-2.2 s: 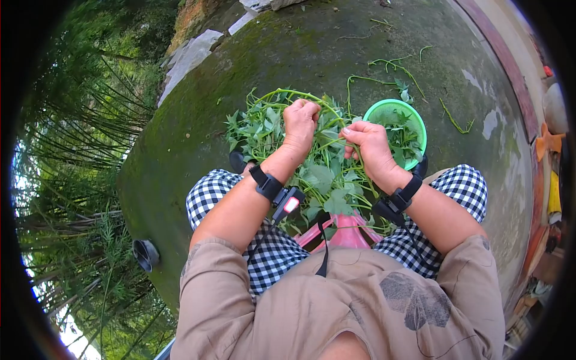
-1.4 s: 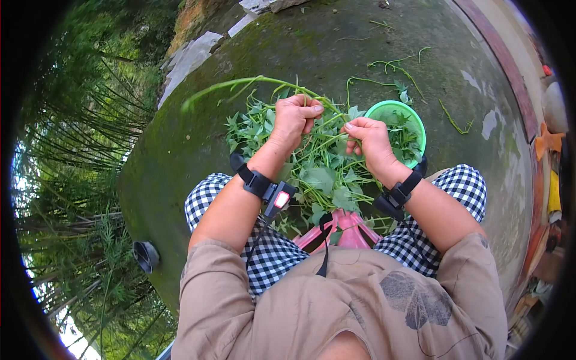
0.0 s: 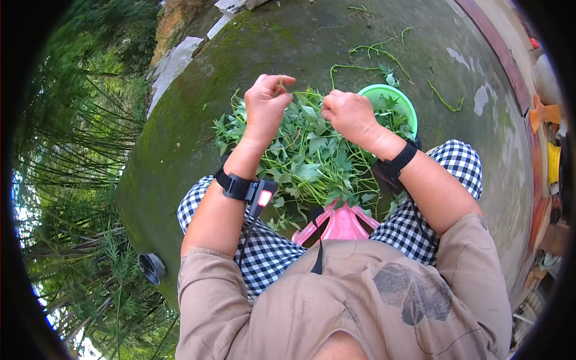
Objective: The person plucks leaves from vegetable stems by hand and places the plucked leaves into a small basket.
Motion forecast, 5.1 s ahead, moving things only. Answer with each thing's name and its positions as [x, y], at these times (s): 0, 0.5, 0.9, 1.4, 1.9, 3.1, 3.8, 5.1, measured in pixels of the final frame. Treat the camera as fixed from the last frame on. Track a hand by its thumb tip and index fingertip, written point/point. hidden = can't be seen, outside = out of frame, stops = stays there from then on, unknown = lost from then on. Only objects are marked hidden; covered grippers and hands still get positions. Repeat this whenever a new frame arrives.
green leaf with stalk: [313, 105] [327, 122] [329, 124] [339, 124] [341, 131] [366, 104] hidden hidden
left hand: [291, 93]/[293, 83] [324, 123]/[320, 120] [312, 97]/[312, 99] [306, 108]/[308, 103] [334, 131]/[332, 133] [287, 99]/[292, 101] [229, 79]/[216, 77] [293, 99]/[295, 94]
right hand: [325, 112]/[328, 110] [335, 120]/[337, 118] [333, 121]/[336, 118] [343, 124]/[346, 122] [341, 118]/[341, 117] [365, 114]/[372, 114] [376, 108]/[377, 106] [321, 142]/[324, 143]

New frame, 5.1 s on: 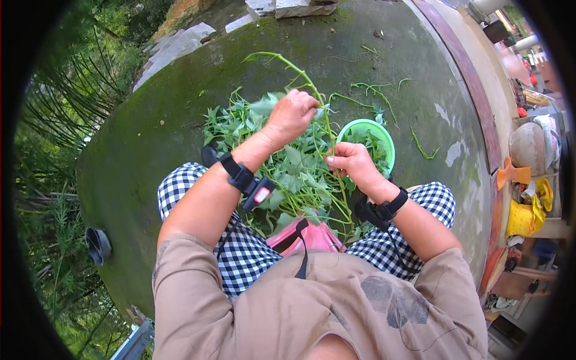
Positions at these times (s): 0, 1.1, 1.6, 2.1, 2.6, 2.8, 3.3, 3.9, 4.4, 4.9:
long green vine stem: [329, 135] [355, 114] [350, 118] [334, 133] [378, 112] stops
green leaf with stalk: [265, 106] hidden hidden [276, 112] [315, 140] [323, 150] [330, 141] [339, 137] [345, 127] [348, 128]
left hand: [313, 110]/[315, 106] [325, 116]/[324, 114] [306, 97]/[309, 100] [248, 56]/[256, 57] [311, 93]/[315, 94] [319, 102]/[324, 91] [328, 135]/[325, 131] [326, 135]/[323, 131] [320, 109]/[322, 106] [344, 127]/[338, 124]
right hand: [327, 157]/[329, 160] [330, 128]/[333, 131] [325, 135]/[327, 136] [327, 146]/[330, 146] [320, 127]/[319, 126] [328, 131]/[329, 131] [335, 139]/[336, 137] [361, 117]/[358, 116] [370, 117]/[369, 116] [359, 113]/[358, 113]

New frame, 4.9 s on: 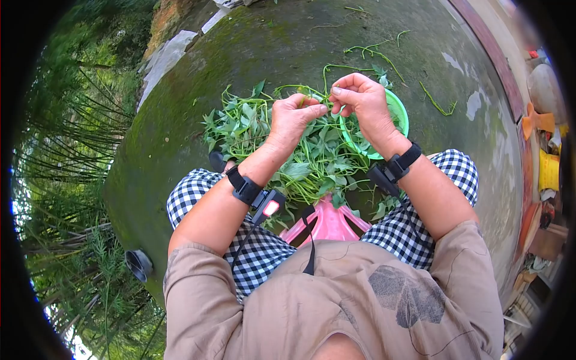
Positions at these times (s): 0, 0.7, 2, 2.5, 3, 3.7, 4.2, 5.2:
long green vine stem: [318, 94] [318, 94] [318, 94] [318, 94] [318, 94] [318, 94] [336, 117] [197, 143]
green leaf with stalk: [328, 108] [334, 111] [322, 115] [311, 110] [316, 116] [368, 115] hidden hidden
left hand: [326, 108]/[318, 105] [328, 111]/[327, 101] [325, 106]/[323, 108] [290, 97]/[291, 98] [313, 105]/[313, 107] [211, 87]/[190, 71] [227, 102]/[215, 73] [288, 98]/[292, 90]
right hand: [336, 89]/[335, 88] [346, 93]/[346, 93] [320, 101]/[324, 100] [321, 100]/[320, 99] [317, 109]/[317, 110] [390, 107]/[392, 106] [353, 155]/[352, 142] [316, 118]/[310, 122]

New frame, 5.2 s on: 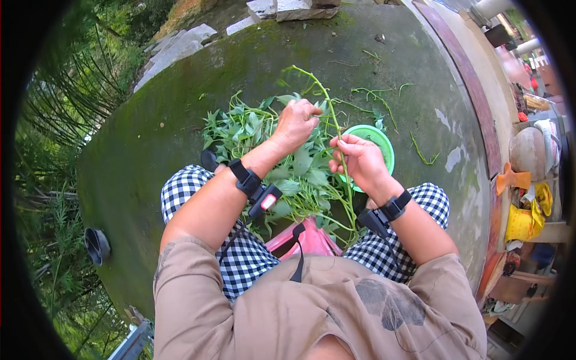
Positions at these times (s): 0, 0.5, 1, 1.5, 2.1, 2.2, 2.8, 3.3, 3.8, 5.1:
long green vine stem: [336, 122] [349, 114] [346, 118] [343, 120] [343, 120] [346, 120] [347, 136] stops
green leaf with stalk: hidden hidden [285, 112] [279, 119] [321, 136] [313, 119] [328, 151] [335, 159] [336, 166] [331, 166]
left hand: [315, 118]/[318, 113] [327, 111]/[329, 113] [331, 119]/[328, 117] [326, 121]/[325, 124] [282, 87]/[287, 88] [267, 77]/[273, 78] [296, 99]/[300, 101] [313, 108]/[310, 101] [325, 142]/[323, 139] [326, 150]/[324, 149]
right hand: [340, 141]/[333, 143] [344, 129]/[345, 124] [342, 130]/[346, 133] [339, 131]/[340, 135] [338, 137]/[337, 139] [341, 138]/[339, 141] [338, 140]/[337, 123] [329, 141]/[326, 146] [332, 150]/[328, 152] [330, 154]/[330, 151]

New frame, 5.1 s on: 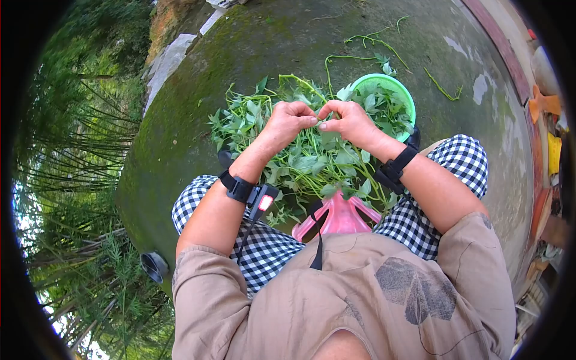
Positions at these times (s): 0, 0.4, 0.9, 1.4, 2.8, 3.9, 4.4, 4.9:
long green vine stem: [324, 100] [325, 98] [348, 87] [344, 97] [346, 90] [312, 101] [307, 103] [335, 95]
green leaf with stalk: [328, 137] [328, 133] [317, 118] [336, 130] hidden hidden hidden hidden
left hand: [316, 121]/[314, 120] [316, 124]/[316, 126] [268, 108]/[272, 109] [221, 105]/[220, 102] [313, 88]/[314, 85] [308, 105]/[309, 106] [299, 100]/[301, 105] [222, 75]/[229, 74]
right hand: [321, 125]/[322, 120] [325, 120]/[325, 116] [341, 100]/[341, 101] [341, 113]/[342, 113] [351, 96]/[345, 95] [315, 109]/[316, 119] [310, 112]/[311, 122] [335, 107]/[336, 95]

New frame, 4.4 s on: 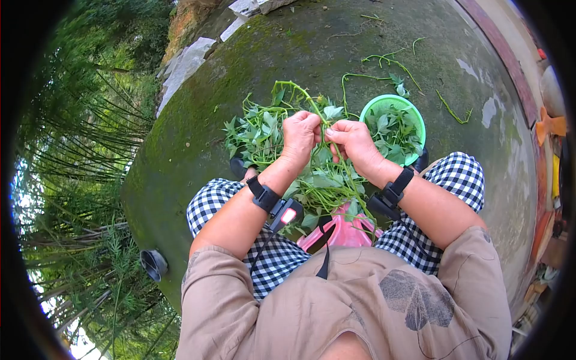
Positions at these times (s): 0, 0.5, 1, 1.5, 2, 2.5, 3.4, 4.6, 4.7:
long green vine stem: [325, 122] [351, 116] [337, 118] [343, 122] [346, 120] [347, 126] [347, 119] [362, 113] [363, 115]
green leaf with stalk: hidden [308, 115] [320, 153] [325, 153] [326, 152] [329, 154] [328, 151] [334, 146] [338, 146]
left hand: [317, 118]/[319, 124] [248, 88]/[254, 87] [286, 102]/[294, 103] [312, 119]/[314, 110] [327, 127]/[326, 129] [278, 93]/[282, 95] [327, 138]/[325, 140] [249, 112]/[240, 103] [228, 110]/[209, 100]
right hand: [327, 131]/[327, 141] [350, 127]/[351, 115] [326, 131]/[323, 134] [331, 142]/[333, 144] [334, 143]/[335, 143] [335, 147]/[338, 148] [333, 145]/[334, 136] [349, 123]/[349, 122] [351, 126]/[350, 125]

